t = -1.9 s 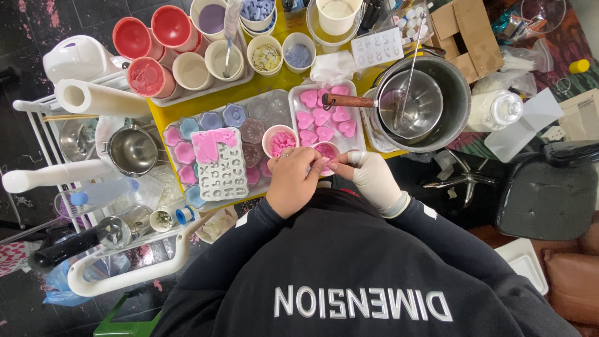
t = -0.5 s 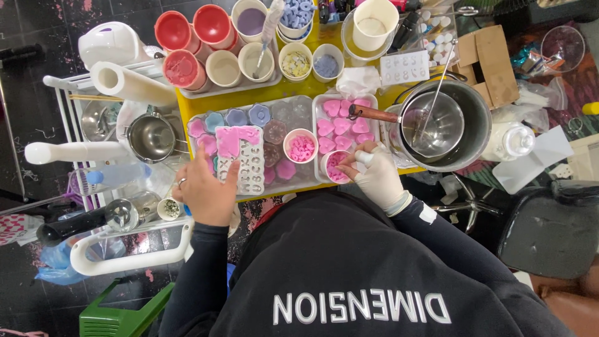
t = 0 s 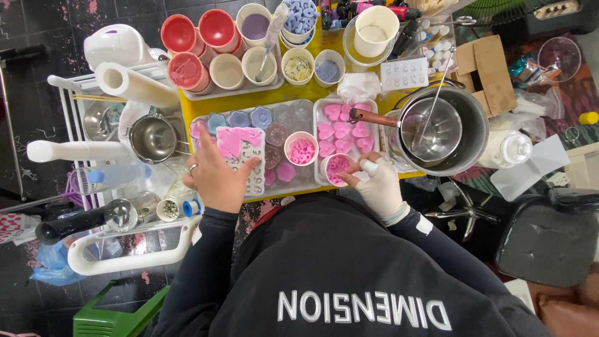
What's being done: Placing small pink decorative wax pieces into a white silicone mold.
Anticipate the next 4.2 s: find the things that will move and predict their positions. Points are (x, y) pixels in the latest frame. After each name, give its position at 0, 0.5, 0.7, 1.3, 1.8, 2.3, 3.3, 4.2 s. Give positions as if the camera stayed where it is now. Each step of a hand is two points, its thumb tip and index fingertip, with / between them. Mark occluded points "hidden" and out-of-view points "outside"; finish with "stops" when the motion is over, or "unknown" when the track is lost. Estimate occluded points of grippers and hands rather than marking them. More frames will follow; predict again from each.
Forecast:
white silicone alphabet mold: (241, 160) (241, 166) (241, 170) (331, 168) (339, 176) (342, 175) (245, 161) (248, 163)
small pink wax piece: hidden hidden hidden hidden hidden hidden (363, 167) (346, 177)
left hand: (259, 163)/(199, 128) (250, 157)/(232, 146) (247, 161)/(238, 148) (332, 171)/(332, 153) (343, 182)/(347, 166) (345, 178)/(348, 165) (236, 146)/(221, 133) (349, 178)/(345, 175)
right hand: (341, 179)/(353, 173) (341, 179)/(349, 175) (341, 181)/(350, 178) (340, 174)/(355, 143) (352, 169)/(360, 148) (366, 156)/(364, 144) (372, 157)/(364, 173) (348, 170)/(349, 176)

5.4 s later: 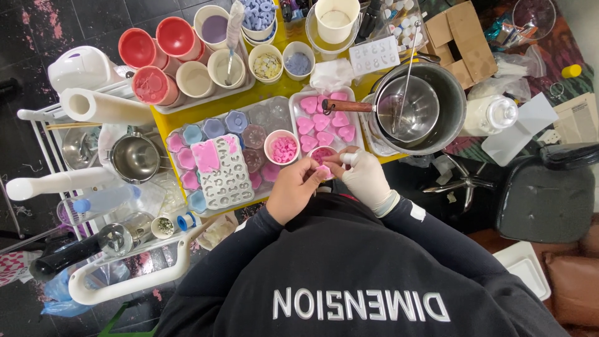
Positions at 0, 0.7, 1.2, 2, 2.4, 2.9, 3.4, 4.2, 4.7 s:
right hand: (328, 168)/(327, 161) (330, 168)/(332, 169) (330, 165)/(330, 166) (328, 162)/(330, 161) (323, 174)/(324, 179) (332, 166)/(335, 165) (332, 165)/(331, 166) (327, 165)/(333, 166) (324, 171)/(327, 173)

